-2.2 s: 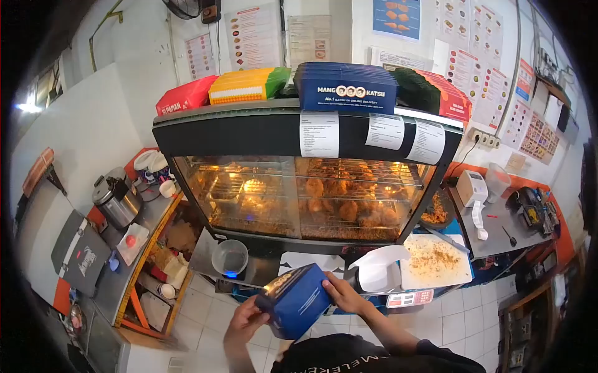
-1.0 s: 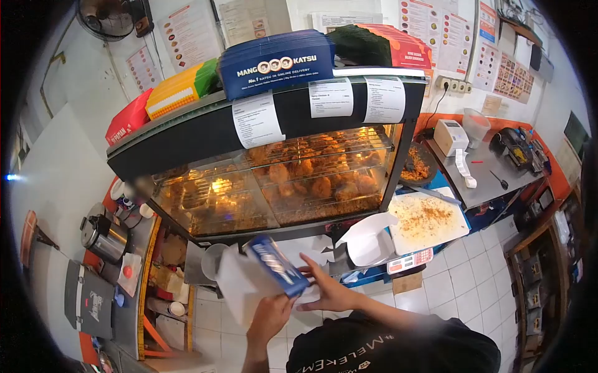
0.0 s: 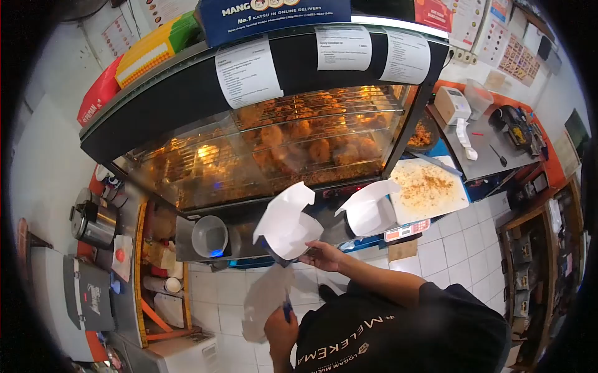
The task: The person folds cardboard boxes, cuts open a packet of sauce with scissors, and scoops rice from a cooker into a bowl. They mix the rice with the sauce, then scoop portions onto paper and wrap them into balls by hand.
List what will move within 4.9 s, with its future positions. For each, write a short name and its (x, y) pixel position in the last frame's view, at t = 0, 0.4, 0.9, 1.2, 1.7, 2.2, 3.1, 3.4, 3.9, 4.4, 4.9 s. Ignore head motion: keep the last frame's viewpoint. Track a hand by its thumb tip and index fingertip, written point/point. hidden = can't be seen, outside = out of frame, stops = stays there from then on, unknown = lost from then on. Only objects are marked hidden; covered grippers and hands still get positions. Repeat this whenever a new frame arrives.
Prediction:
blue takeaway box with white inside: (290, 228) (303, 217) (306, 213) stops
blue takeaway box with white inside: (275, 300) (257, 316) (237, 284) (241, 292) (268, 283) (289, 326) (324, 317) (274, 309) (190, 258) (219, 238) (247, 221)
left hand: (292, 313)/(286, 313) (262, 329)/(258, 328) (250, 297)/(239, 283) (239, 297)/(246, 291) (285, 306)/(282, 301) (299, 339)/(273, 328) (300, 329)/(307, 314) (262, 306)/(267, 297) (203, 267)/(214, 271) (203, 272)/(203, 267) (223, 257)/(191, 249)
right hand: (307, 243)/(302, 245) (312, 240)/(309, 241) (280, 309)/(261, 297) (277, 312)/(260, 301) (299, 311)/(289, 279) (302, 321)/(291, 312) (337, 287)/(330, 281) (309, 333)/(294, 321) (213, 280)/(207, 258) (239, 258)/(242, 251) (252, 241)/(249, 241)

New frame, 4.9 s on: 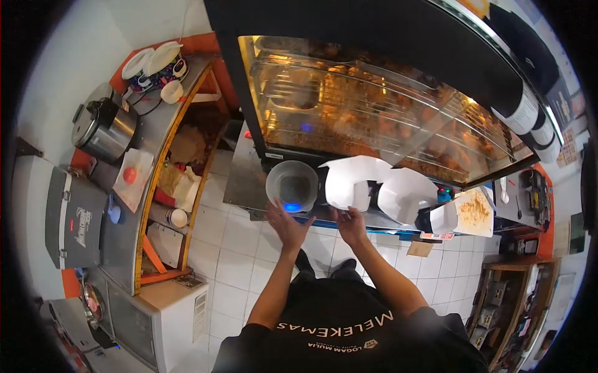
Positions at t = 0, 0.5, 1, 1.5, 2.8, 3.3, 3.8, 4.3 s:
blue takeaway box with white inside: (442, 218) (442, 218) (442, 218) (442, 218) (457, 213) (450, 207) stops
kitchen scale with clear plastic bowl: (292, 187) (274, 187) (245, 177) (245, 177) (245, 177) (245, 177) hidden hidden
left hand: (312, 218)/(275, 199) (281, 209)/(252, 193) (258, 203)/(231, 186) (300, 212)/(299, 204) (351, 245)/(352, 242) (356, 265)/(354, 264) (415, 274)/(410, 272) (477, 260)/(474, 259)
right hand: (349, 208)/(344, 206) (348, 205)/(344, 203) (342, 205)/(342, 206) (422, 230)/(427, 227) (442, 239)/(446, 231) (444, 246)/(451, 239) (470, 298)/(471, 294) (498, 285)/(499, 282)

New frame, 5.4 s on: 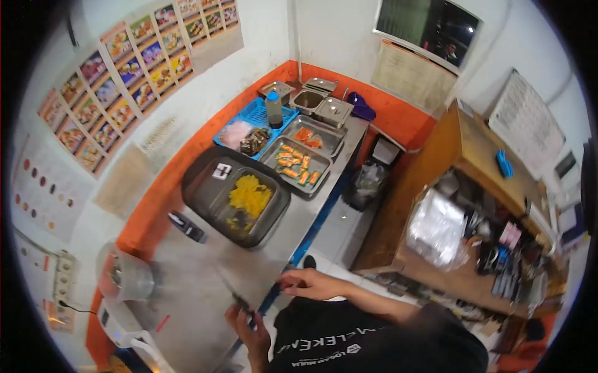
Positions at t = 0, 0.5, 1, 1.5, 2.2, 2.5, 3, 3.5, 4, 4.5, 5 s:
black-handled scissors: (237, 298) (352, 139) (320, 136) (334, 105) (347, 93) (348, 85) (379, 100) (384, 110) (398, 121) (399, 135) (395, 144)
clear packet of orange sauce: (314, 143) (314, 143) (314, 143) (323, 110) (337, 106) (345, 96) (343, 93) (362, 96) (382, 106) (391, 129) (384, 141)
left hand: (256, 314)/(248, 308) (347, 155)/(342, 136) (320, 157)/(312, 154) (320, 117)/(320, 119) (340, 113)/(332, 113) (350, 92)/(348, 92) (353, 88)/(345, 85) (373, 90)/(367, 87) (390, 101)/(387, 98) (397, 123)/(396, 122) (389, 137)/(390, 137)
right hand: (289, 292)/(278, 282) (346, 141)/(346, 135) (323, 135)/(322, 129) (333, 104)/(331, 98) (347, 92)/(343, 86) (352, 83)/(347, 77) (378, 96)/(377, 96) (384, 105)/(385, 104) (394, 111)/(396, 114) (397, 123)/(398, 130) (393, 133)/(402, 140)

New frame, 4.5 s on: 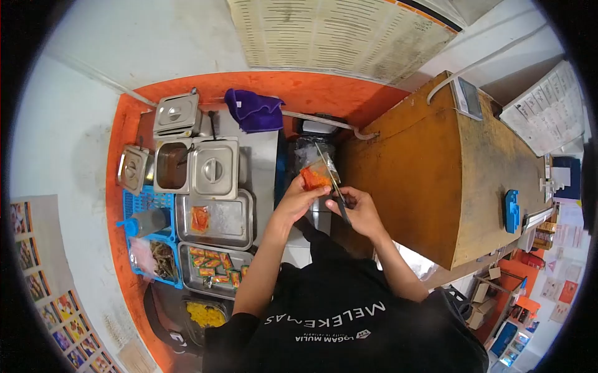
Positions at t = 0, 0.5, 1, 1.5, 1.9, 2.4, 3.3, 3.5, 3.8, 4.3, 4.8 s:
black-handled scissors: (336, 190) (331, 164) (264, 233) hidden hidden hidden hidden hidden hidden hidden hidden
clear packet of orange sauce: (318, 175) (313, 164) (241, 302) outside outside outside outside outside outside outside outside
left hand: (327, 188)/(325, 170) (319, 173)/(321, 163) (246, 319)/(235, 295) outside outside outside outside outside outside outside outside
right hand: (328, 203)/(333, 197) (324, 169)/(343, 156) (275, 245)/(274, 226) (206, 272)/(203, 265) outside outside outside outside outside outside outside

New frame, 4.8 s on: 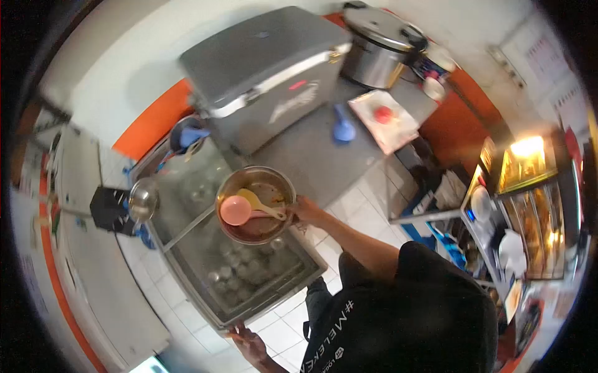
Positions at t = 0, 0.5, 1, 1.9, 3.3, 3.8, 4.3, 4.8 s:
clear packet of orange sauce: (235, 336) (303, 223) (282, 184) (322, 149) (321, 149) (323, 147) (323, 141) (321, 140)
large steel mixing bowl: (256, 205) (327, 164) (320, 169) stops
pink plastic scoop: (236, 211) (236, 211) (293, 181) (316, 173) (308, 169) stops
yellow rice paddle: (252, 200) (252, 200) (252, 200) (330, 167) (323, 171) stops
left hand: (244, 342)/(230, 325) (315, 228)/(299, 213) (281, 190)/(282, 180) (315, 151)/(316, 142) (315, 147)/(316, 145) (321, 144)/(320, 139) (321, 141)/(320, 139) (323, 141)/(326, 135)
right hand: (284, 204)/(284, 204) (346, 159)/(345, 149) (315, 187)/(316, 179) (351, 183)/(342, 175) (327, 145)/(326, 143) (326, 146)/(327, 142) (320, 145)/(322, 138) (321, 147)/(319, 141)

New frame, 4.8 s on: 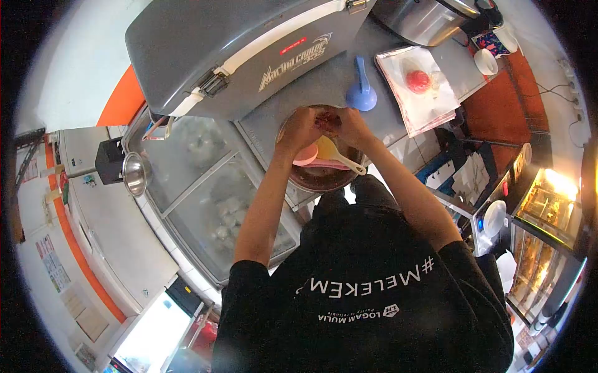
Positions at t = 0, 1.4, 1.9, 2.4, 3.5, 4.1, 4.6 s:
clear packet of orange sauce: (327, 120) (325, 117) (324, 116) (324, 115) (345, 103) (480, 122) hidden
left hand: (328, 124)/(335, 115) (321, 114)/(319, 108) (321, 110)/(319, 105) (319, 109)/(319, 107) (266, 143)/(252, 128) (363, 182)/(355, 186) (483, 35)/(475, 27)
right hand: (326, 129)/(324, 118) (327, 111)/(324, 104) (322, 111)/(323, 105) (328, 117)/(325, 104) (355, 102)/(350, 99) (483, 126)/(479, 125) (512, 55)/(510, 54)

